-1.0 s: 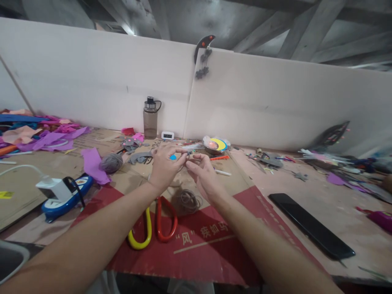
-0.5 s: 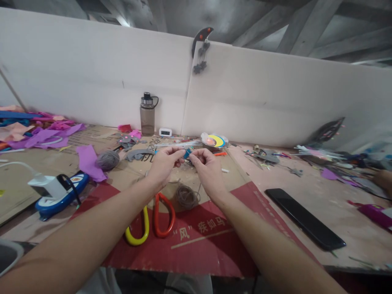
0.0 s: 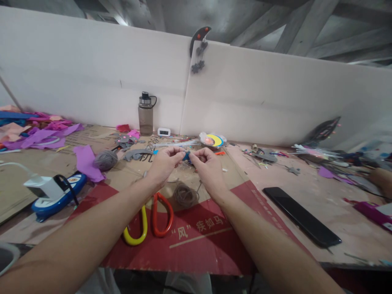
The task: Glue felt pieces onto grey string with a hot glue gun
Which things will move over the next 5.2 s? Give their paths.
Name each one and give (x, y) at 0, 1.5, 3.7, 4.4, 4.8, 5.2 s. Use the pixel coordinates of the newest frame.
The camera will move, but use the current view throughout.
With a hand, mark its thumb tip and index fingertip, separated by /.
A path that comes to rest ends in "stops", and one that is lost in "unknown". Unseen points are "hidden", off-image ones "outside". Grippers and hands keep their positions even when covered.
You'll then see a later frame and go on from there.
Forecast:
small blue felt piece: (187, 157) (185, 158) (167, 143) (171, 145) stops
left hand: (187, 153)/(185, 154) (186, 154)/(185, 159) (166, 140)/(164, 143) (171, 142)/(169, 144) stops
right hand: (191, 154)/(194, 158) (190, 158)/(192, 154) (196, 157)/(196, 148) (194, 161)/(191, 153) (193, 160)/(192, 148) (192, 160)/(191, 148)

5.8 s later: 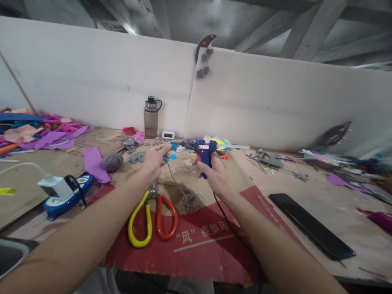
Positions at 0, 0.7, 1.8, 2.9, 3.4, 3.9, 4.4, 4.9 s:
small blue felt piece: (174, 146) (187, 151) (191, 161) (191, 160) (189, 159) (185, 158) (169, 146) (168, 146)
blue hot glue gun: hidden hidden hidden hidden hidden hidden (203, 169) (213, 148)
left hand: (174, 145)/(171, 147) (184, 151)/(183, 150) (191, 160)/(191, 160) (195, 161)/(194, 162) (193, 159)/(191, 162) (188, 158)/(186, 160) (173, 146)/(169, 148) (172, 148)/(168, 150)

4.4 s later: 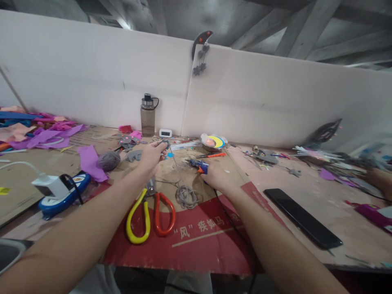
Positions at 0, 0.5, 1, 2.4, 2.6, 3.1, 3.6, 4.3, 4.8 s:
blue hot glue gun: (200, 167) (209, 145) (200, 148) (194, 152) (194, 153) (194, 153) (195, 152) (195, 152) (201, 149)
right hand: (202, 174)/(205, 172) (205, 159)/(205, 154) (195, 157)/(195, 148) (192, 162)/(191, 155) (192, 163)/(190, 155) (192, 162)/(190, 154) (192, 162)/(191, 154) (193, 162)/(191, 152) (197, 158)/(195, 152)

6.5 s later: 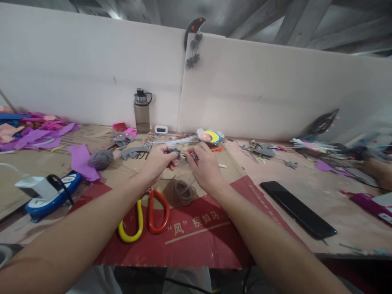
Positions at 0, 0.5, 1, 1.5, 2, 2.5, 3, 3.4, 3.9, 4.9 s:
small blue felt piece: (176, 153) (176, 153) (177, 154) (181, 156) (181, 156) (181, 156) (181, 156) (182, 156) (180, 156) (181, 159)

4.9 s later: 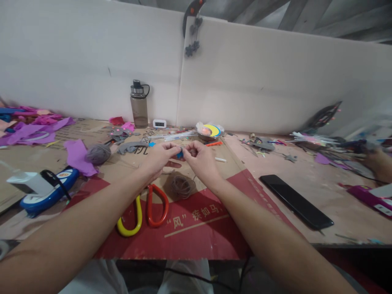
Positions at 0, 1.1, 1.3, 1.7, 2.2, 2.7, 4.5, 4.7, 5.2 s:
small blue felt piece: (179, 154) (181, 151) (183, 151) (182, 153) (171, 143) (141, 130) (152, 136) (155, 139) (161, 136)
loose grey string: (181, 185) (182, 184) (181, 184) (181, 185) (182, 186) (180, 192) (177, 188) (178, 186) (176, 191)
blue hot glue gun: hidden hidden hidden hidden (202, 157) (202, 157) (197, 156) (195, 155) (200, 133)
left hand: (183, 149)/(181, 152) (184, 147)/(179, 148) (185, 147)/(184, 149) (185, 149)/(182, 151) (171, 139)/(168, 141) (139, 129)/(139, 129) (152, 135)/(151, 136) (154, 136)/(153, 137) (159, 132)/(159, 135)
right hand: (185, 150)/(186, 154) (185, 147)/(187, 150) (188, 146)/(189, 150) (185, 149)/(186, 152) (181, 154)/(181, 158) (165, 177)/(159, 179) (195, 163)/(200, 162) (197, 164)/(197, 162) (196, 146)/(195, 137)

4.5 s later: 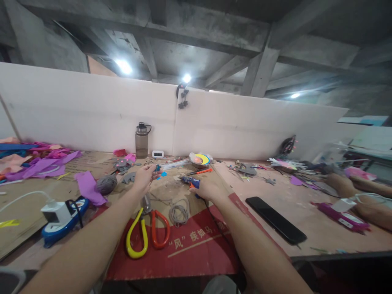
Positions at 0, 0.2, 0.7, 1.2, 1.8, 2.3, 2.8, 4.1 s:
small blue felt piece: (157, 167) (159, 170) (165, 168) stops
blue hot glue gun: (194, 183) (192, 182) (195, 164) (190, 168) (188, 169) stops
left hand: (157, 166)/(156, 167) (159, 167)/(158, 168) (164, 165)/(163, 166) (162, 164)/(163, 165) (163, 164)/(162, 166) stops
right hand: (192, 189)/(197, 189) (194, 191)/(194, 189) (192, 175)/(191, 168) (186, 177)/(184, 170) (185, 178)/(184, 167) (184, 178)/(184, 167) (185, 178)/(184, 169) (184, 179)/(185, 165)

